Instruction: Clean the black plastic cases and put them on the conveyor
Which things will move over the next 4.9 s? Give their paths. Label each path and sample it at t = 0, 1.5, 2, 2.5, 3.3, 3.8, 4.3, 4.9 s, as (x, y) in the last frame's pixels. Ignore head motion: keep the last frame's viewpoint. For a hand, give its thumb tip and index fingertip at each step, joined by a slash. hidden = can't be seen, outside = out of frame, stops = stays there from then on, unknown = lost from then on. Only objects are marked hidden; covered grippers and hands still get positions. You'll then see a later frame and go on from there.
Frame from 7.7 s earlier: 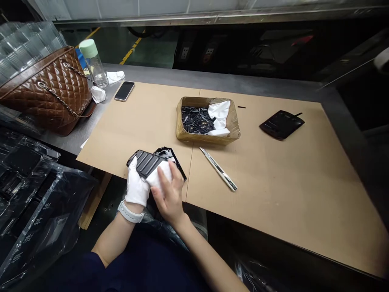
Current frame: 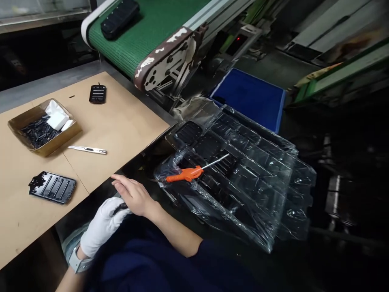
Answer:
black ribbed plastic case: (122, 208) (237, 165) hidden hidden hidden hidden hidden hidden
black ribbed plastic case: (120, 18) (120, 18) (120, 18) (120, 18) (94, 67) (104, 138) (78, 173) (111, 131)
left hand: (127, 208)/(131, 205) (119, 192)/(122, 186) (110, 195)/(116, 190) (85, 207)/(95, 205) (29, 223)/(39, 216) (40, 187)/(33, 185) (55, 182)/(63, 179) (34, 192)/(26, 191)
right hand: (116, 185)/(110, 177) (243, 154)/(250, 156) (260, 139)/(271, 124) (94, 59)/(101, 62) (96, 70)/(92, 72) (113, 135)/(111, 138) (89, 164)/(79, 167) (117, 128)/(120, 133)

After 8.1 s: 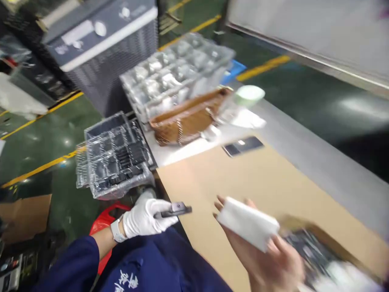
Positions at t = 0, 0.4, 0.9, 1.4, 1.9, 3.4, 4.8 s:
black ribbed plastic case: (173, 211) outside outside (173, 277) (189, 290) hidden outside
white sponge block: (247, 223) (234, 289) (195, 289) (182, 274) outside (174, 244) outside
left hand: (177, 225)/(183, 213) (192, 269)/(204, 259) (180, 289)/(181, 280) outside/(172, 281) (178, 289)/(171, 280) unknown
right hand: (262, 223)/(232, 200) outside/(238, 288) outside/(185, 284) (175, 291)/(175, 279) outside (163, 245)/(165, 244) outside

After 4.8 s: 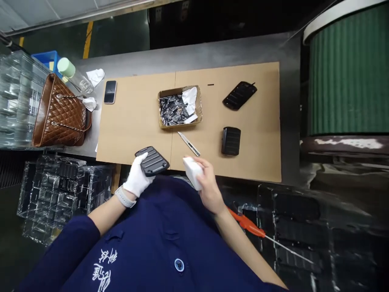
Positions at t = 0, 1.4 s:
black ribbed plastic case: (152, 161) (130, 177)
white sponge block: (193, 172) (178, 109)
left hand: (150, 156)/(155, 157) (131, 165)/(143, 164)
right hand: (194, 173)/(191, 161) (203, 130)/(212, 119)

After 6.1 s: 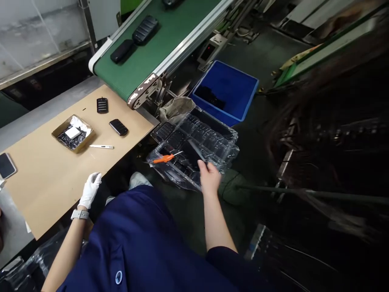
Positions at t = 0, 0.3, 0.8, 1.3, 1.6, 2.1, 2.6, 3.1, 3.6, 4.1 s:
black ribbed plastic case: (123, 51) (123, 51) (123, 51) (113, 52) (76, 110) (65, 152) (50, 158) (53, 162) (54, 164) (84, 163)
left hand: (102, 175)/(101, 174) (117, 166)/(115, 167) (118, 161)/(117, 165) (100, 163)/(102, 167) (57, 131)/(67, 128) (59, 152)/(62, 147) (37, 164)/(47, 155) (36, 171)/(42, 157) (44, 168)/(47, 155) (67, 156)/(73, 152)
right hand: (193, 162)/(186, 167) (199, 158)/(198, 160) (157, 77)/(155, 77) (108, 44)/(111, 53) (81, 102)/(80, 104) (60, 140)/(61, 142) (51, 158)/(59, 158) (55, 163)/(62, 163) (55, 166)/(64, 167) (108, 128)/(114, 123)

